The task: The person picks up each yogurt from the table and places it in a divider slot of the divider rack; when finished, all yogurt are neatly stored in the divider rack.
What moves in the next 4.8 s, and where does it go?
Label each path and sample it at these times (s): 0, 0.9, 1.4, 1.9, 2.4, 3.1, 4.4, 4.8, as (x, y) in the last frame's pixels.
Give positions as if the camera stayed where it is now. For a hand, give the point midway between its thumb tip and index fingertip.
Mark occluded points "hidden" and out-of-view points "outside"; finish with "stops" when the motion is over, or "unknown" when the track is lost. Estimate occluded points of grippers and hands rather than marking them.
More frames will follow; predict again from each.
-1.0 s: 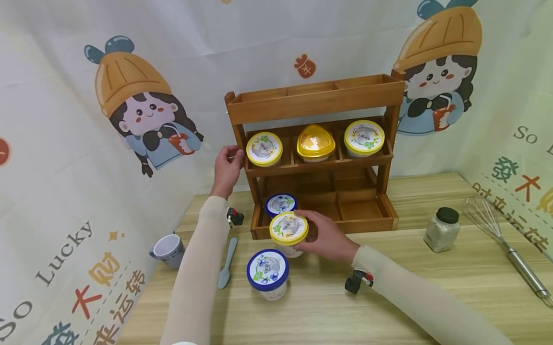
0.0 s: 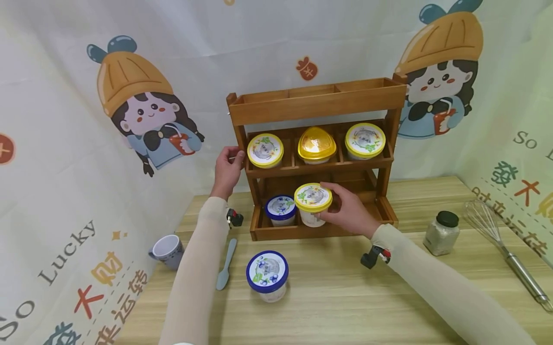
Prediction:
right hand: (309, 197) (311, 198) (309, 205) (313, 199) (313, 202) (288, 226) (264, 260) (265, 259)

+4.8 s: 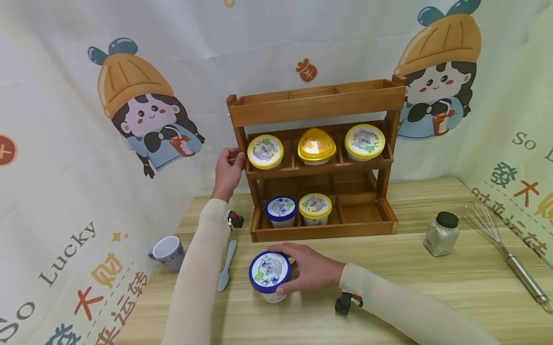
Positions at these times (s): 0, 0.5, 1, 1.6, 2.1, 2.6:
yogurt cup with blue lid: (270, 276) (284, 270) (303, 252) (325, 221) (345, 198) (353, 194)
right hand: (265, 260) (279, 256) (296, 241) (318, 212) (336, 192) (343, 186)

